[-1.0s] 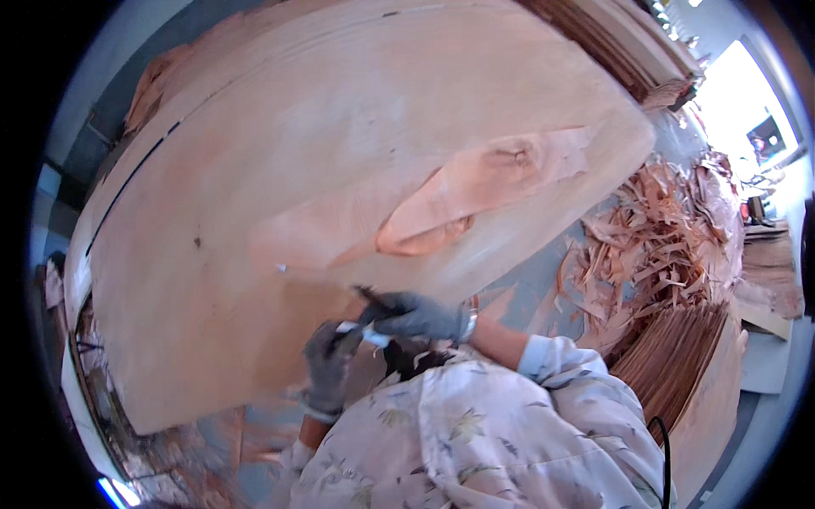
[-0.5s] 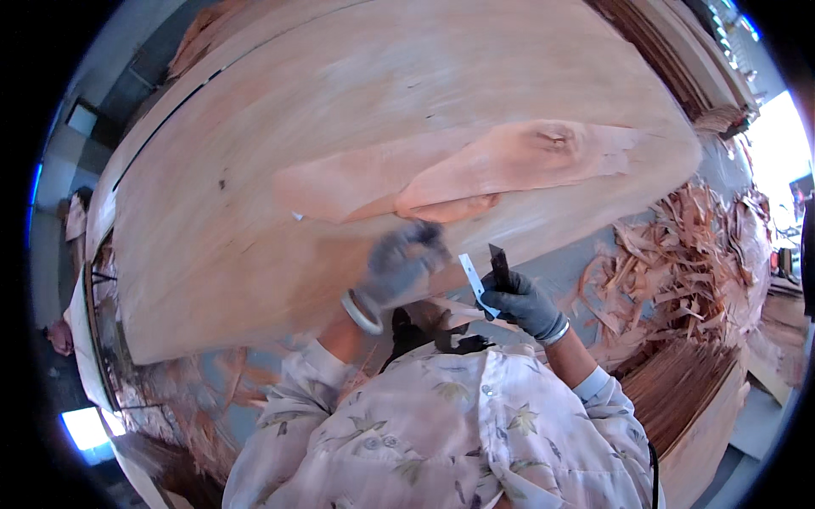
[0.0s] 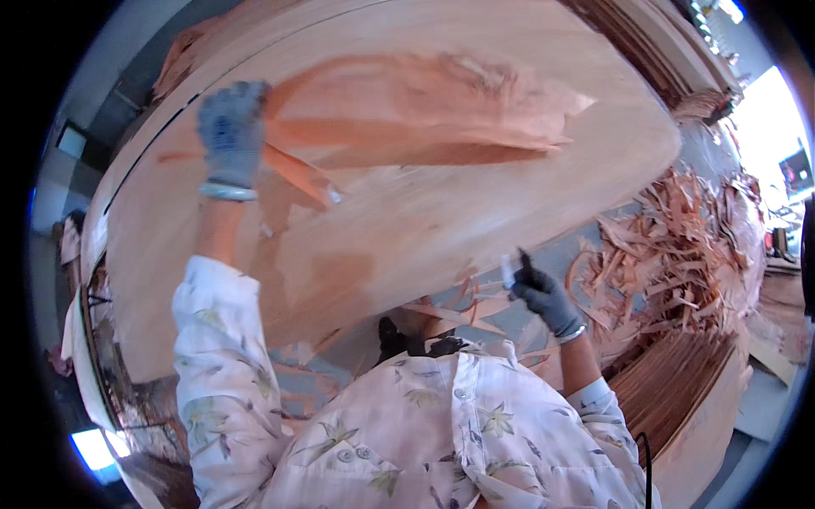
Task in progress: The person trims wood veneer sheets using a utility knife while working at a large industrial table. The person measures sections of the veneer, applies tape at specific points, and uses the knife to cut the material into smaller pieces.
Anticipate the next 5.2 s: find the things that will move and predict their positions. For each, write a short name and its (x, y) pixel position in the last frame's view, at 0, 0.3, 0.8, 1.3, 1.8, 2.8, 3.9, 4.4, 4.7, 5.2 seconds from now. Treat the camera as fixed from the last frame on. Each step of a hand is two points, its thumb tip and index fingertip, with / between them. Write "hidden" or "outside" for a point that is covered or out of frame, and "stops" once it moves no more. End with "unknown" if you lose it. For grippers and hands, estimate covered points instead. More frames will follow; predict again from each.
black utility knife: (526, 265) (546, 226) (511, 187) (490, 190) (333, 177) (501, 123) (485, 180) (488, 192) (498, 192) (427, 207)
long white tape strip: (508, 271) (528, 230) (487, 195) (467, 199) (471, 200) (479, 204) stops
pink veneer piece with dark knot: (427, 108) (325, 147) (317, 193) (302, 211) (306, 220) (446, 196) (426, 170) (414, 166) (412, 172) (348, 179)
long plain veneer strip: hidden hidden hidden hidden hidden (195, 220) (245, 91) stops
left hand: (251, 109)/(259, 98) (185, 243)/(188, 230) (246, 295)/(246, 277) (246, 301)/(241, 279) (274, 259)/(263, 240) (254, 266)/(239, 246) (235, 208)/(238, 204) (297, 174)/(299, 172) (288, 183)/(286, 181) (192, 256)/(197, 250)
right hand: (517, 287)/(512, 278) (536, 246)/(533, 238) (506, 205)/(503, 202) (489, 206)/(498, 199) (345, 171)/(334, 164) (509, 125)/(508, 120) (498, 174)/(488, 168) (501, 186)/(491, 180) (510, 189)/(500, 181) (435, 209)/(421, 187)

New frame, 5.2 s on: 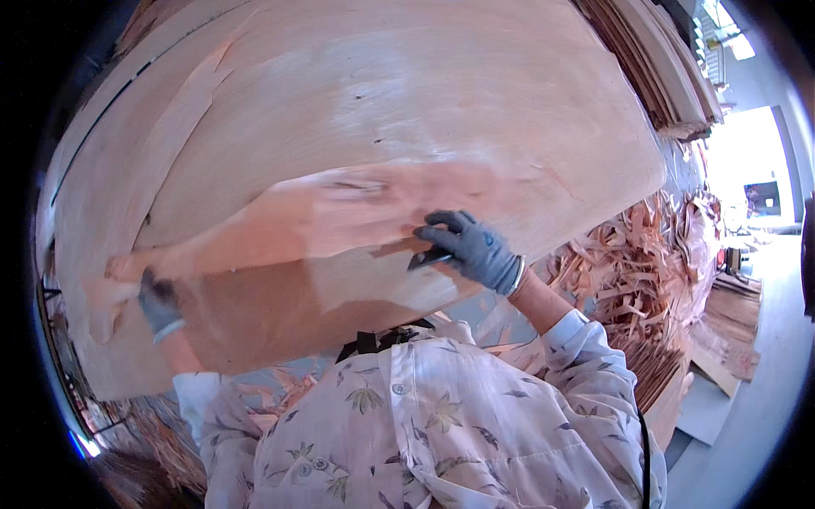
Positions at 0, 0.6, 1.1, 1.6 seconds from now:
black utility knife: (429, 258) (482, 140) (437, 141) (438, 151)
pink veneer piece with dark knot: (337, 214) (347, 183) (307, 196) (310, 199)
left hand: (145, 271)/(149, 263) (278, 209)/(274, 192) (362, 175)/(354, 142) (396, 174)/(390, 142)
right hand: (436, 260)/(424, 234) (481, 155)/(478, 145) (445, 153)/(443, 139) (445, 167)/(441, 156)

